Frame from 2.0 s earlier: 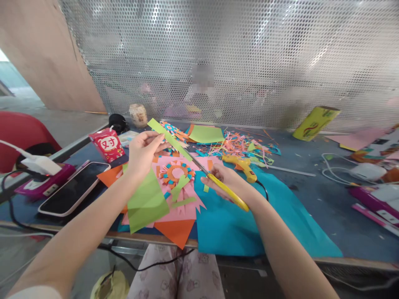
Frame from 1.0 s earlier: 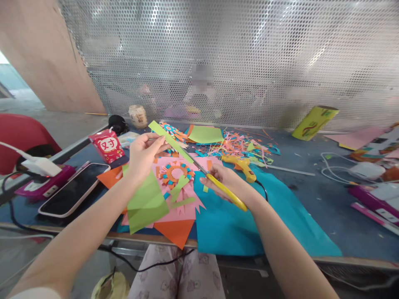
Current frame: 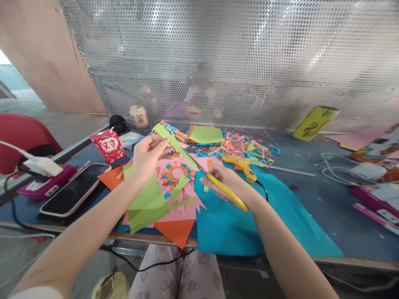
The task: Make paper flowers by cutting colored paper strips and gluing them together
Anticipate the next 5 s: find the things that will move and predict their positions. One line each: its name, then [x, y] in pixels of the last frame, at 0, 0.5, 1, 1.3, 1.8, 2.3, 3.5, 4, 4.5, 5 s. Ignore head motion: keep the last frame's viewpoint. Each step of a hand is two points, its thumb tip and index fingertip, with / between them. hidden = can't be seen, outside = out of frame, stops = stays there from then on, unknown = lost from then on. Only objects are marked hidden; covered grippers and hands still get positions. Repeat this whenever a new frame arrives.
green paper strip: [174, 144] [175, 144] [177, 145] [176, 145] [178, 146] [179, 147] [185, 153] [185, 153] [187, 155] [188, 155]
left hand: [170, 140]/[165, 140] [172, 141]/[167, 141] [174, 142]/[168, 142] [174, 142]/[167, 142] [182, 149]/[177, 152] [184, 150]/[179, 154] [185, 152]/[181, 157] [184, 150]/[180, 156] [189, 154]/[183, 160] [191, 156]/[185, 163]

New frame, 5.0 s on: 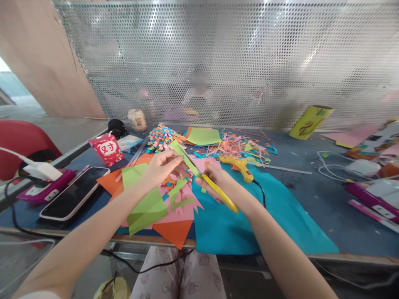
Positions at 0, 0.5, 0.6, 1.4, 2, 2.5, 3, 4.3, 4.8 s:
yellow and red handled scissors: [206, 178] [205, 177] [205, 178] [210, 172] [229, 156] [225, 163] [229, 161] [229, 145] [212, 175]
green paper strip: [185, 157] [186, 159] [187, 160] [193, 169] [200, 160] [204, 154] [220, 174] [180, 158] [177, 159]
left hand: [187, 158]/[182, 164] [190, 160]/[185, 167] [190, 160]/[186, 168] [198, 169]/[190, 174] [209, 194]/[196, 188] [208, 175]/[207, 168] [217, 156]/[215, 160] [182, 152]/[176, 156] [183, 158]/[180, 162]
right hand: [192, 178]/[206, 179] [192, 177]/[205, 178] [192, 177]/[205, 179] [195, 173]/[207, 172] [214, 162]/[227, 155] [218, 173]/[222, 171] [219, 169]/[223, 169] [217, 143]/[223, 147] [206, 184]/[208, 169]

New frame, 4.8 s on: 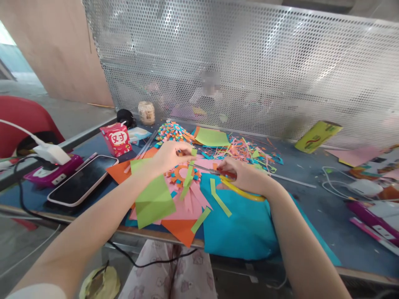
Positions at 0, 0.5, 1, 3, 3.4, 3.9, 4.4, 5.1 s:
yellow and red handled scissors: [224, 178] [224, 180] [225, 181] [254, 153] [254, 151] [227, 163] [228, 168] [221, 177]
light green paper sheet: [152, 195] [152, 195] [152, 195] [149, 191] [138, 189] [168, 121] [170, 128] [163, 124]
green paper strip: [193, 158] [199, 159] [200, 158] [199, 190] stops
left hand: [198, 158]/[193, 161] [205, 159]/[198, 161] [205, 157]/[198, 160] [152, 190]/[133, 170] [142, 182]/[135, 171] [173, 141]/[170, 132] [178, 140]/[177, 140] [175, 138]/[175, 135]
right hand: [217, 186]/[220, 171] [217, 190]/[219, 175] [218, 189]/[219, 177] [241, 158]/[239, 147] [239, 158]/[236, 149] [223, 173]/[227, 165] [219, 171]/[225, 170] [213, 182]/[222, 179]

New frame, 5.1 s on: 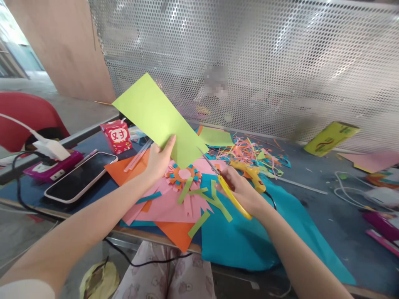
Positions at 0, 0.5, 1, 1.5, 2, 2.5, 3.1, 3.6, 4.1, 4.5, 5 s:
light green paper sheet: [161, 120] [166, 122] [164, 121] [163, 122] [164, 123] [167, 126] [167, 128] [170, 129] [172, 131] [175, 132] [179, 134]
left hand: [175, 136]/[175, 133] [177, 137]/[177, 137] [177, 138]/[177, 137] [177, 138]/[177, 136] [180, 140]/[179, 140] [182, 142]/[180, 138] [184, 143]/[181, 141] [186, 145]/[182, 142] [189, 146]/[186, 144] [191, 148]/[188, 145] [192, 150]/[191, 150]

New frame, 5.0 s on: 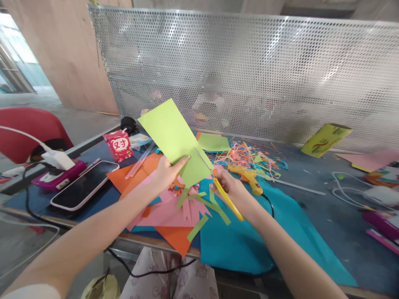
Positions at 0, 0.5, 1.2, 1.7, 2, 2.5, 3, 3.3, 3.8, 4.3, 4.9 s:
light green paper sheet: [176, 141] [179, 144] [183, 148] [183, 148] [184, 148] [186, 151] [187, 155] [188, 154] [189, 157] [189, 156] [194, 163]
left hand: [189, 156]/[188, 156] [191, 159]/[190, 157] [195, 162]/[193, 157] [190, 157]/[192, 161] [192, 157]/[195, 157] [193, 159]/[195, 160] [194, 161]/[196, 165] [195, 162]/[195, 165] [196, 164]/[196, 170] [196, 161]/[196, 163] [201, 169]/[199, 176]

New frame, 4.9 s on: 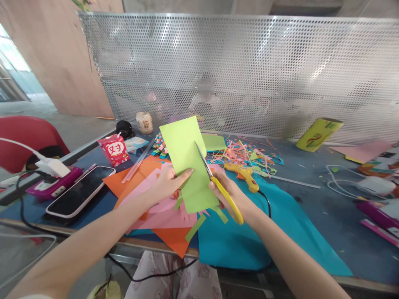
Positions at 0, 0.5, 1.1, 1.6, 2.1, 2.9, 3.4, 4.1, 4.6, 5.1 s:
yellow and red handled scissors: [214, 180] [213, 180] [212, 181] [213, 181] [213, 180] [214, 180] [215, 178] [224, 172] [216, 177] [217, 175]
light green paper sheet: [189, 164] [189, 163] [185, 160] [186, 166] [188, 165] [194, 180] [202, 194] [147, 193] stops
long green paper strip: hidden hidden hidden hidden hidden hidden hidden [210, 198] [210, 198] [217, 193]
left hand: [196, 169]/[194, 176] [197, 171]/[193, 180] [184, 154]/[186, 155] [189, 158]/[188, 160] [191, 162]/[191, 163] [194, 169]/[193, 173] [197, 175]/[193, 180] [149, 181]/[142, 165] [189, 235]/[202, 201] [206, 208]/[205, 176]
right hand: [206, 181]/[210, 185] [206, 180]/[214, 185] [204, 182]/[211, 185] [204, 182]/[212, 186] [205, 182]/[209, 183] [204, 181]/[210, 181] [204, 178]/[209, 177] [211, 171]/[218, 176] [206, 174]/[215, 177] [208, 173]/[215, 176]

